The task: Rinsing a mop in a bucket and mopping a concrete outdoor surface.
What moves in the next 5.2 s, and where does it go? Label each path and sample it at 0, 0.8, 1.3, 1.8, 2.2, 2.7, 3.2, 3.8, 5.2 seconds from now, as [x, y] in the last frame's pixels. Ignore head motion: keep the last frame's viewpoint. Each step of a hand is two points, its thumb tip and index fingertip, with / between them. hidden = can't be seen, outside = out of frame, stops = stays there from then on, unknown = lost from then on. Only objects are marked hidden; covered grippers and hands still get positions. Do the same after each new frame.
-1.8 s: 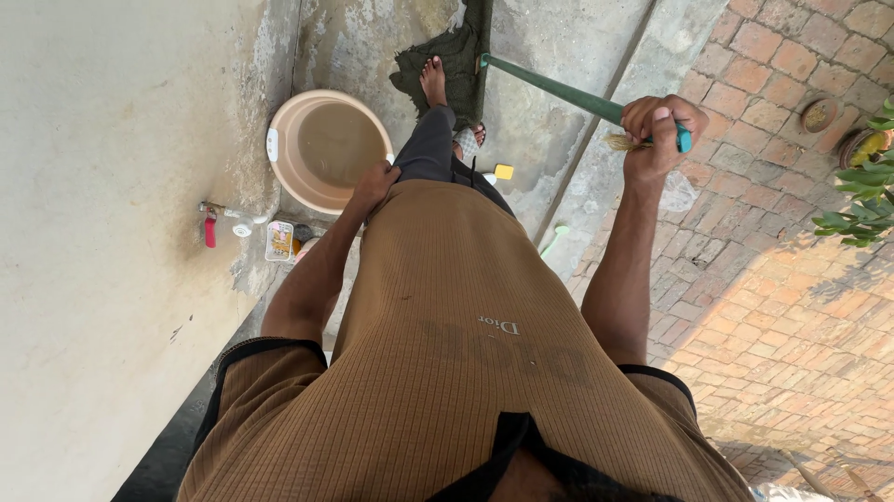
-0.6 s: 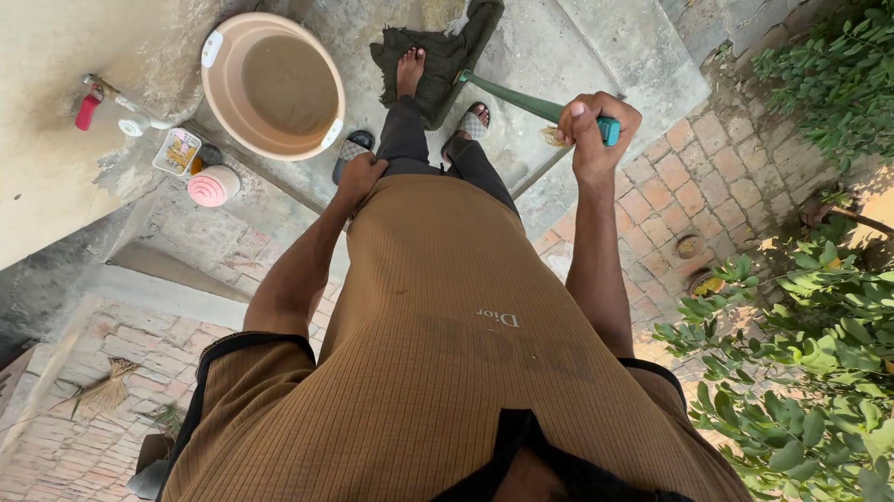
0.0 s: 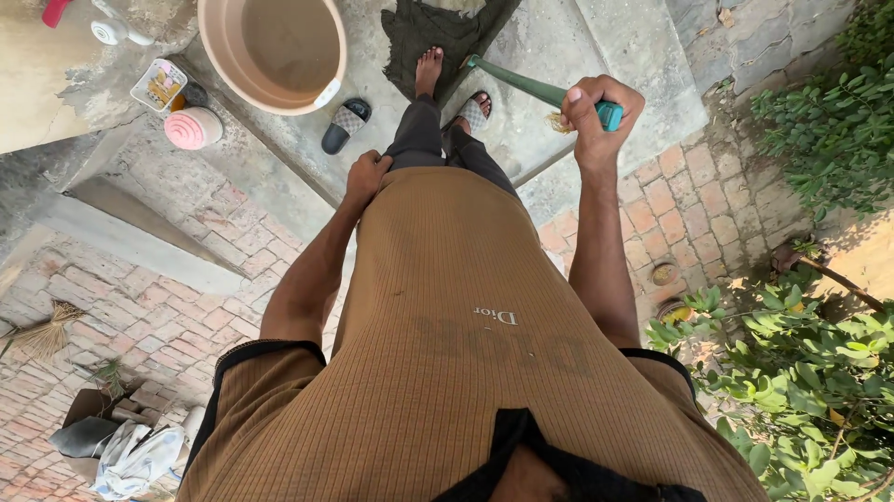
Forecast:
green-handled mop with dark cloth head: [517, 81] [504, 98] [479, 114] [480, 133] [485, 128] [486, 122] [479, 120] [471, 109] [473, 124]
left hand: [389, 153]/[381, 161] [395, 150]/[386, 157] [396, 142]/[386, 149] [395, 137]/[385, 141] [395, 140]/[385, 144] [393, 138]/[383, 146] [395, 135]/[385, 140] [390, 155]/[382, 165] [394, 144]/[387, 154]
right hand: [575, 86]/[578, 113] [557, 124]/[560, 149] [503, 167]/[517, 184] [504, 199]/[518, 213] [505, 199]/[519, 215] [514, 188]/[526, 206] [520, 186]/[531, 207] [513, 173]/[526, 191] [523, 174]/[534, 190]

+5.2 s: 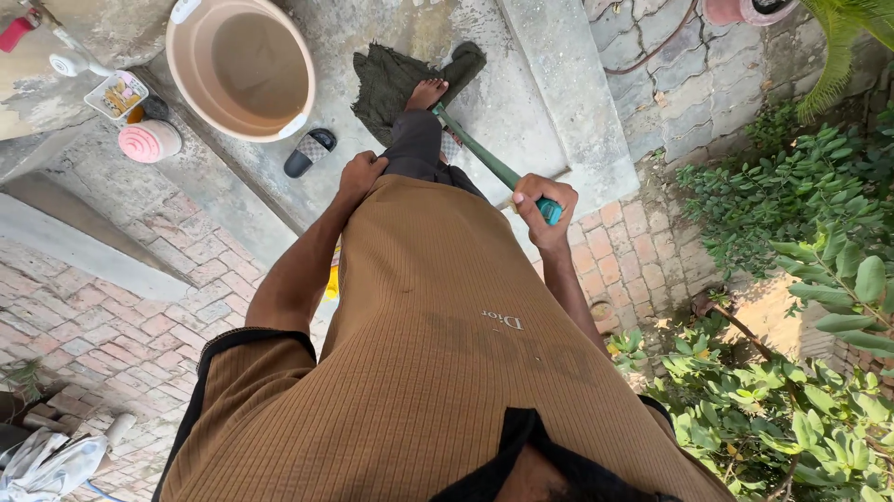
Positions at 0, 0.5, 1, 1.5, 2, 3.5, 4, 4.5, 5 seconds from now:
green-handled mop with dark cloth head: [472, 145] [481, 149] [486, 176] [499, 186] [503, 190] [506, 182] [493, 156] [494, 164] [493, 138]
left hand: [385, 159]/[377, 169] [386, 155]/[374, 161] [386, 143]/[372, 149] [396, 139]/[381, 144] [401, 131]/[385, 133] [401, 125]/[384, 127] [387, 131]/[374, 136] [384, 131]/[370, 137] [377, 140]/[365, 149]
right hand: [516, 194]/[524, 209] [510, 218]/[521, 234] [516, 228]/[523, 245] [515, 231]/[521, 250] [531, 244]/[532, 262] [533, 223]/[533, 242] [534, 212]/[533, 229] [538, 219]/[537, 239] [539, 201]/[542, 222]

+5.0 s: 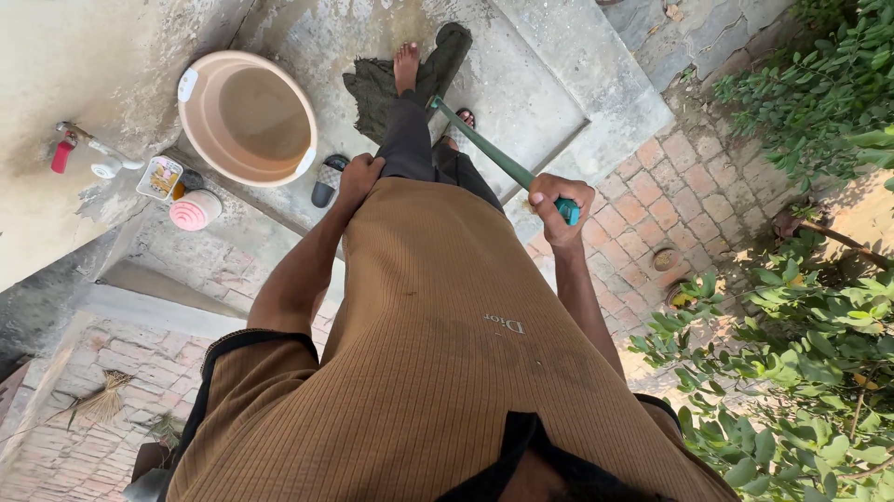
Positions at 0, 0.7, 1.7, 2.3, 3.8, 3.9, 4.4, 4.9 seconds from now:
green-handled mop with dark cloth head: [475, 139] [471, 148] [426, 132] [461, 99] [472, 157] [452, 165] [440, 161] [448, 168]
left hand: [381, 157]/[373, 167] [382, 168]/[376, 179] [386, 215]/[390, 224] [368, 210]/[367, 219] [344, 213]/[338, 215] stops
right hand: [535, 192]/[544, 211] [521, 167]/[534, 183] [466, 89]/[480, 97] [532, 43]/[541, 63] [676, 300]/[669, 293] [593, 281]/[599, 279] [487, 228]/[503, 231] [507, 285]/[502, 228]

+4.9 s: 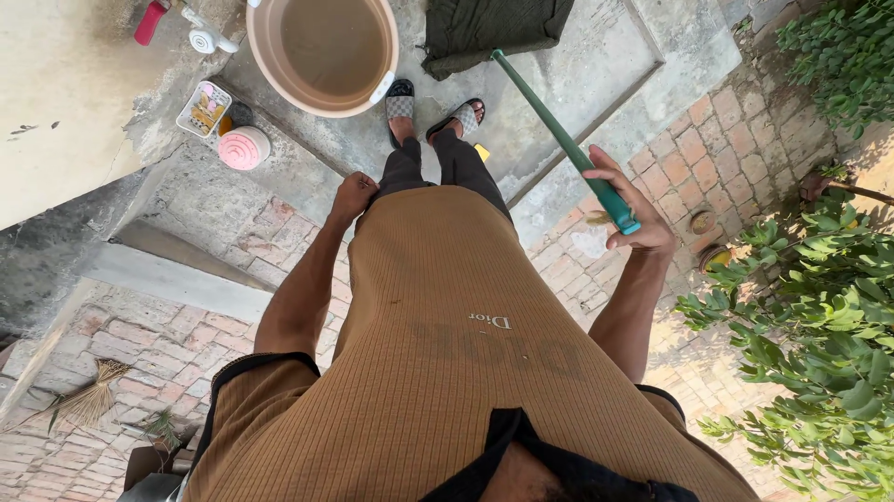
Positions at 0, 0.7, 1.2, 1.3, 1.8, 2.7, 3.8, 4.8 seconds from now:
green-handled mop with dark cloth head: [542, 112] [517, 120] [525, 108] [525, 95] [519, 69] [476, 44] [534, 130] [528, 160]
beige plastic basin: [323, 46] [323, 46] [323, 46] [323, 46] [323, 46] [323, 46] [323, 46] [350, 26]
left hand: [377, 184]/[371, 185] [370, 181]/[366, 182] [370, 199]/[365, 195] [381, 188]/[376, 184] [520, 106]/[493, 101] [511, 91]/[501, 84] [302, 147]/[287, 150] [353, 97]/[342, 101]
right hand: [600, 239]/[593, 181] [529, 193]/[528, 194] [530, 152]/[539, 157] [534, 171]/[541, 174] [552, 272]/[559, 268] [487, 162]/[500, 164] [524, 202]/[531, 207] [512, 234]/[519, 236]

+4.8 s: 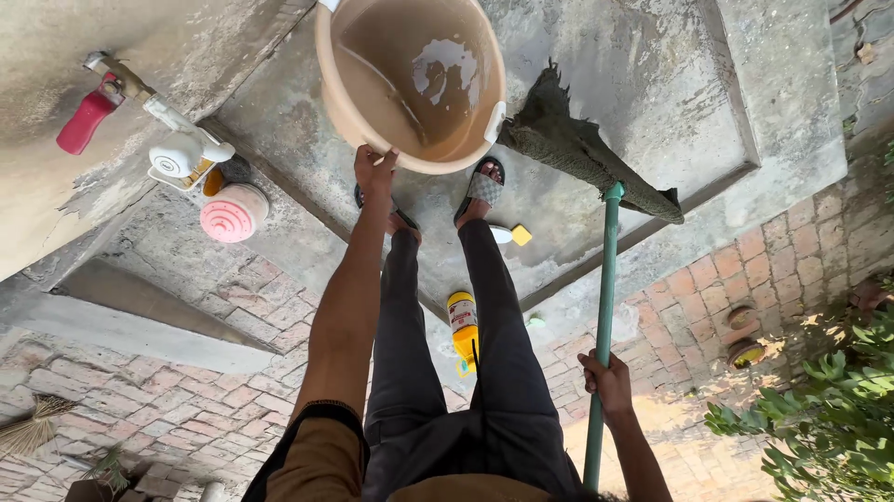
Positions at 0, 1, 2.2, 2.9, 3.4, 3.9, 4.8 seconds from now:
green-handled mop with dark cloth head: [609, 265] [624, 278] [624, 275] [651, 233] [655, 234] [648, 244] [655, 247]
beige plastic basin: [411, 79] [421, 52] [395, 70] [385, 106] [346, 130] stops
left hand: [394, 147]/[379, 149] [420, 45]/[399, 43] [436, 110]/[427, 100] [359, 126]/[342, 119] [279, 164]/[266, 148] [137, 159]/[119, 142] [152, 129]/[150, 133]
right hand: [580, 358]/[588, 361] [592, 370]/[599, 374] [594, 365]/[601, 371] [609, 359]/[618, 365] [612, 349]/[622, 355] [610, 344]/[618, 345] [611, 350]/[620, 353]

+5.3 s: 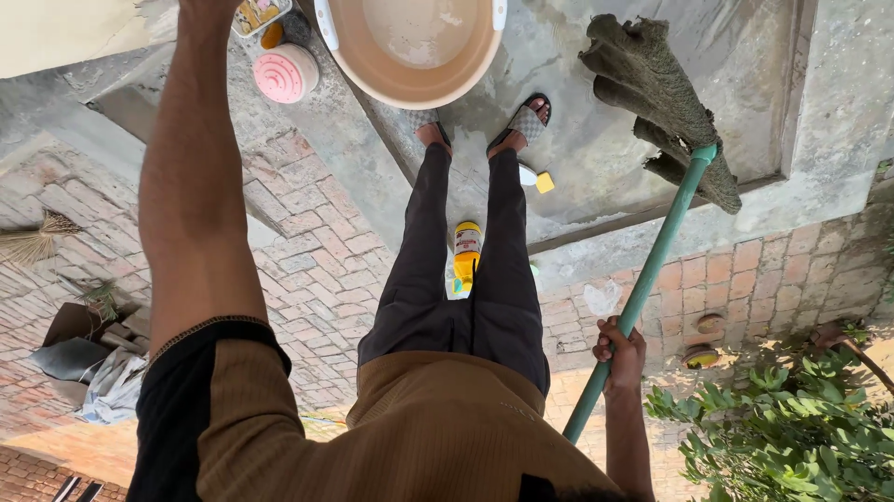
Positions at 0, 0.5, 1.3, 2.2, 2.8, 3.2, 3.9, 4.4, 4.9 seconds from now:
green-handled mop with dark cloth head: [670, 230] [664, 223] [686, 200] [688, 203] [685, 195] [688, 196] [670, 165] [663, 172] [669, 198]
beige plastic basin: [412, 39] [412, 39] [412, 39] [392, 52] [367, 59] [336, 67] [295, 105] [333, 90] [408, 45]

